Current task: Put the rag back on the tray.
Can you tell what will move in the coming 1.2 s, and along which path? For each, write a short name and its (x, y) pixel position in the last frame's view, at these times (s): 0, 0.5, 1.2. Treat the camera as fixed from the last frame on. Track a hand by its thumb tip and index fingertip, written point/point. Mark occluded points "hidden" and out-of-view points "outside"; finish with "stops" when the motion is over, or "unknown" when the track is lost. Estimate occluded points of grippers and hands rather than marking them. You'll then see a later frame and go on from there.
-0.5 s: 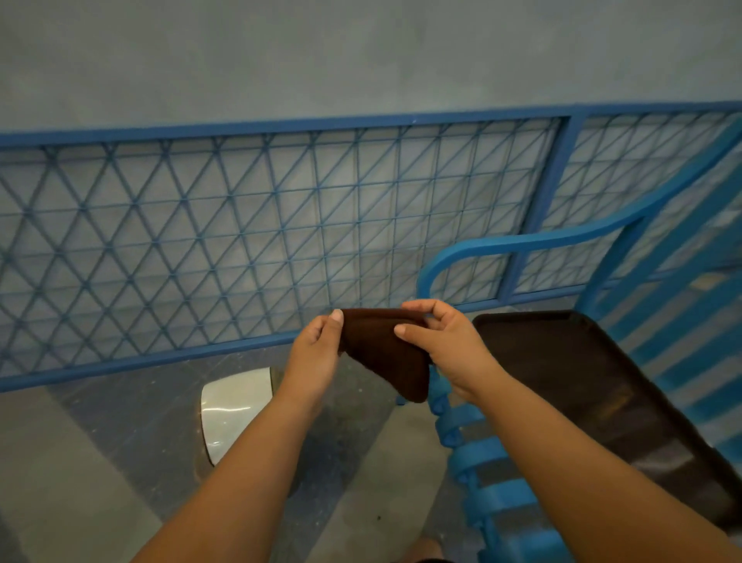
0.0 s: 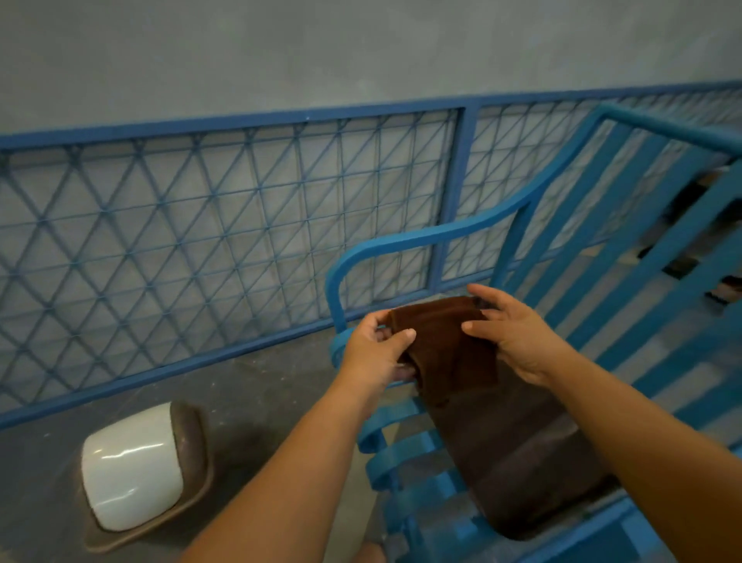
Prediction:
dark brown rag: (446, 346) (480, 420) (477, 411)
left hand: (411, 331)/(404, 315) (444, 399)/(437, 381) (475, 425)/(447, 376)
right hand: (461, 328)/(461, 288) (480, 403)/(476, 379) (484, 416)/(459, 380)

